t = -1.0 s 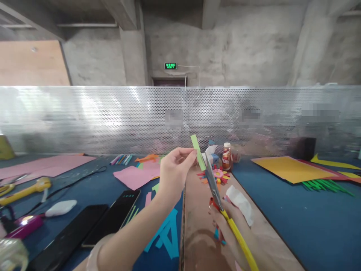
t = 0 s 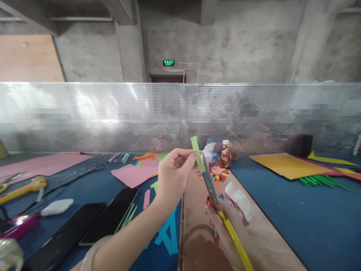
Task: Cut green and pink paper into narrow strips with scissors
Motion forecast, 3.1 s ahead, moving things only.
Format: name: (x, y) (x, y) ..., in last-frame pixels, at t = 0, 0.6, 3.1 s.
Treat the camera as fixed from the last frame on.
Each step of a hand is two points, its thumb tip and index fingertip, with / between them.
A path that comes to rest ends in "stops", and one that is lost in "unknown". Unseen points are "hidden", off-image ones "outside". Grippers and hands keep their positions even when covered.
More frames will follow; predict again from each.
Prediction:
light green paper strip: (198, 154) (199, 154) (202, 161)
left hand: (196, 153)/(195, 155) (197, 154)/(196, 155) (199, 163)/(198, 175)
right hand: (203, 202)/(207, 213) (202, 204)/(211, 214) (205, 190)/(207, 207)

